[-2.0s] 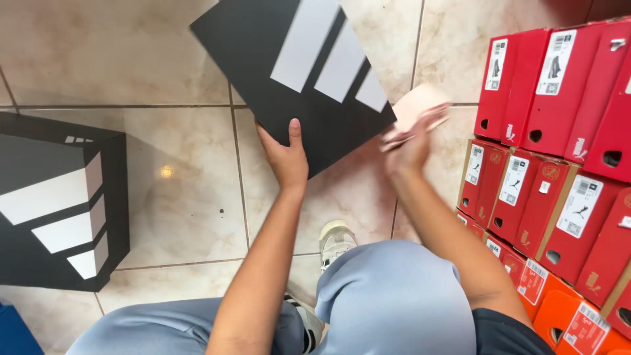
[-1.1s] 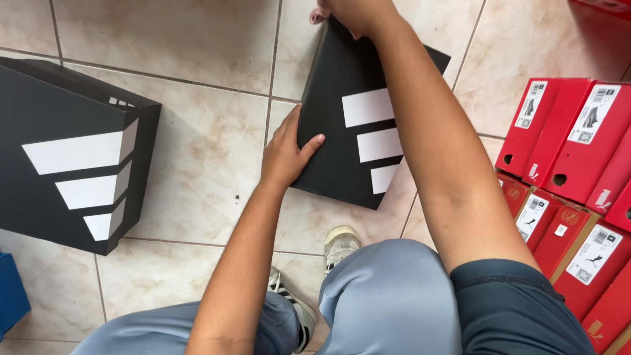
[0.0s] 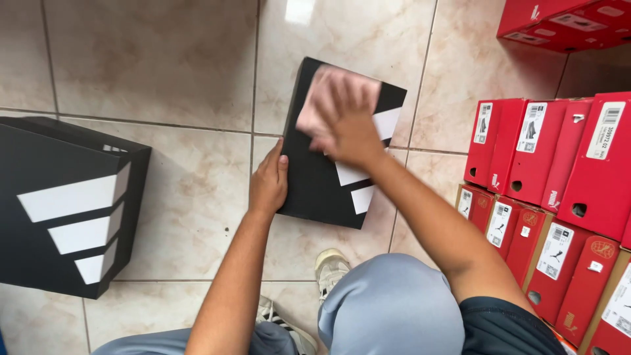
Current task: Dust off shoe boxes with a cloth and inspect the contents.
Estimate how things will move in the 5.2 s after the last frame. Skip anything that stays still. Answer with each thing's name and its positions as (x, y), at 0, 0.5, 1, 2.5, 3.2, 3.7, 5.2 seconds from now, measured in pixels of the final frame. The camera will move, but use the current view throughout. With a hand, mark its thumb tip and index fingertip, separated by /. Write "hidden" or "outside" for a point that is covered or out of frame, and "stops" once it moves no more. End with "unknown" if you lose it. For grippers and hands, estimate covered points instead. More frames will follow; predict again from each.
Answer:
black Adidas shoe box: (338, 145) (339, 142) (284, 135) (251, 141) (247, 138) (253, 138) (306, 148)
pink cloth: (335, 99) (396, 160) (258, 158) (246, 86) (225, 187) (216, 152) (370, 208)
left hand: (283, 157)/(283, 138) (285, 155)/(284, 137) (181, 149)/(205, 76) (188, 177)/(155, 107) (171, 157)/(143, 115) (174, 157)/(143, 117) (255, 154)/(238, 132)
right hand: (312, 142)/(313, 99) (394, 161)/(399, 154) (273, 195)/(250, 150) (254, 114)/(238, 81) (232, 223)/(207, 201) (221, 194)/(199, 163) (347, 209)/(350, 200)

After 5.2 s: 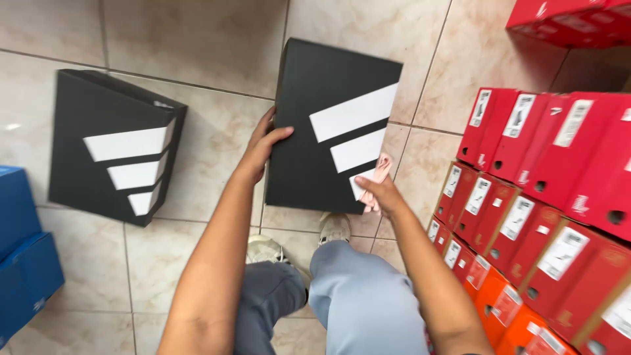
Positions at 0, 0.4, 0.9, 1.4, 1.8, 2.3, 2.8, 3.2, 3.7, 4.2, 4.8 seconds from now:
black Adidas shoe box: (331, 126) (279, 297) outside hidden hidden hidden hidden hidden hidden hidden hidden
pink cloth: (377, 180) outside hidden hidden hidden hidden hidden hidden hidden hidden (256, 169)
left hand: (292, 129)/(275, 108) outside/(142, 314) unknown
right hand: (357, 179)/(360, 172) (378, 337)/(367, 325) unknown

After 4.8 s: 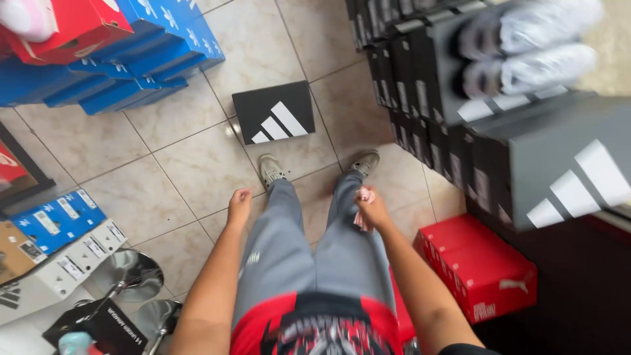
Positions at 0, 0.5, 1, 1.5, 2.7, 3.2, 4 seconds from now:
black Adidas shoe box: (274, 113) (281, 113) (282, 123) (440, 220) outside outside outside
pink cloth: (364, 206) (324, 130) (330, 136) (514, 262) (568, 240) (556, 250) outside
left hand: (251, 192)/(249, 189) (252, 120)/(235, 123) (253, 125)/(244, 130) (363, 207)/(343, 186) (614, 147)/(563, 116) (601, 132)/(563, 109) outside
right hand: (354, 200)/(360, 188) (315, 120)/(323, 120) (321, 123)/(328, 122) (497, 245)/(526, 232) (596, 226)/(594, 220) (602, 251)/(584, 234) outside

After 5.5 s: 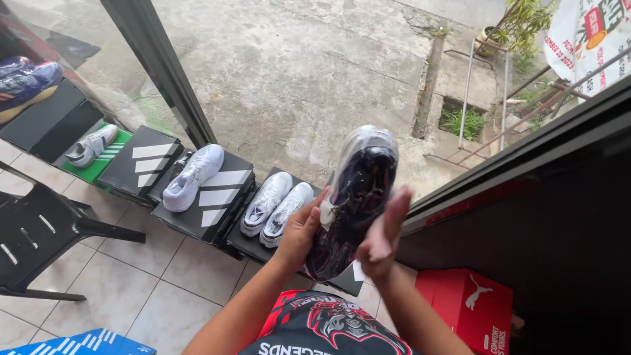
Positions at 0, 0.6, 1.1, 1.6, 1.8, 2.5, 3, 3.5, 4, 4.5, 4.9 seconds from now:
pink cloth: (383, 232) (330, 237) (317, 246) (312, 202) (331, 171) (354, 166) (301, 225) (349, 172) (367, 187) (346, 177) (320, 185)
dark purple plastic-wrapped sneaker: (352, 202) (306, 183) (321, 185) (323, 169) (305, 207) (311, 210) (318, 193) (314, 218) (313, 214) (308, 199) (298, 207)
left hand: (320, 211)/(332, 192) (277, 216)/(278, 186) (286, 225)/(292, 184) (291, 249)/(288, 192) (299, 250)/(286, 195) (290, 255)/(284, 198) (293, 254)/(290, 210) (289, 258)/(287, 204) (269, 260)/(273, 203) (289, 255)/(276, 201) (282, 254)/(269, 202)
right hand: (364, 241)/(395, 202) (313, 259)/(339, 207) (294, 275)/(308, 237) (292, 250)/(274, 207) (292, 197)/(290, 157) (329, 181)/(329, 136) (278, 248)/(258, 241) (335, 206)/(318, 155) (368, 177)/(349, 138) (333, 192)/(356, 137) (303, 210)/(298, 169)

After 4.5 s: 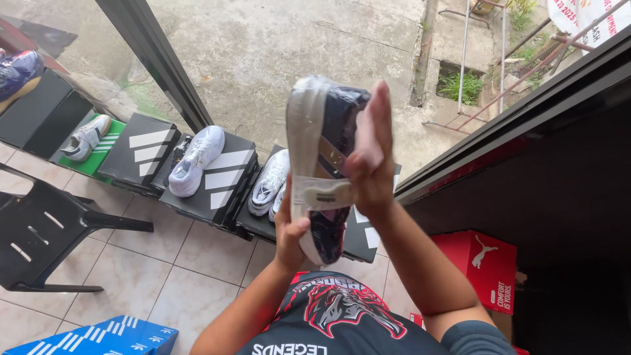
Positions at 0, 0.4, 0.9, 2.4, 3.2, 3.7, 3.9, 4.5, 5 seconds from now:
pink cloth: (367, 138) (342, 147) (318, 211) (371, 211) (354, 217) (382, 196) (390, 193) (378, 167) (373, 165)
dark purple plastic-wrapped sneaker: (323, 168) (313, 177) (294, 141) (338, 164) (330, 174) (344, 187) (350, 184) (335, 184) (319, 205)
left hand: (311, 223)/(292, 172) (304, 224)/(284, 175) (263, 197)/(289, 170) (295, 217)/(299, 173) (297, 184)/(301, 159) (311, 176)/(328, 167) (301, 177)/(313, 157) (321, 206)/(316, 169) (291, 211)/(318, 196)
right hand: (355, 155)/(374, 96) (326, 176)/(320, 132) (315, 264)/(288, 216) (331, 243)/(360, 195) (320, 240)/(376, 186) (378, 187)/(364, 183) (384, 183)/(377, 183) (356, 180)/(383, 122) (347, 178)/(366, 135)

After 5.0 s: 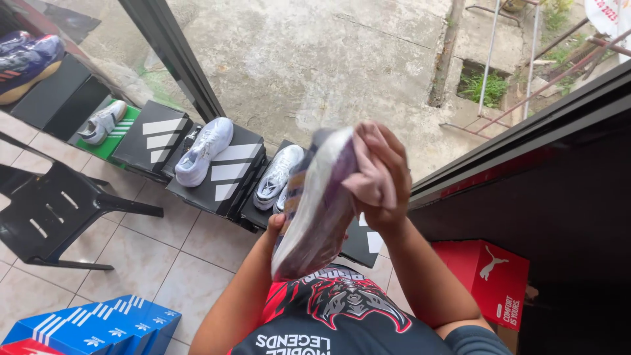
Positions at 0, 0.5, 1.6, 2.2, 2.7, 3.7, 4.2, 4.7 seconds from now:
pink cloth: (373, 170) (389, 189) (360, 211) (383, 177) (370, 191) (333, 182) (394, 194) (392, 202)
dark purple plastic-wrapped sneaker: (317, 205) (346, 190) (322, 177) (347, 170) (341, 170) (308, 142) (358, 191) (369, 195)
left hand: (291, 209)/(320, 195) (342, 220)/(317, 163) (316, 229)/(291, 163) (352, 217)/(310, 148) (305, 153)/(339, 157) (328, 196)/(285, 151) (298, 182)/(334, 168) (363, 193)/(365, 171)
right hand: (343, 182)/(367, 137) (386, 179)/(370, 191) (358, 212)/(327, 198) (361, 184)/(388, 158) (347, 205)/(377, 167) (311, 205)/(305, 182) (372, 198)/(385, 181) (381, 213)/(396, 187)

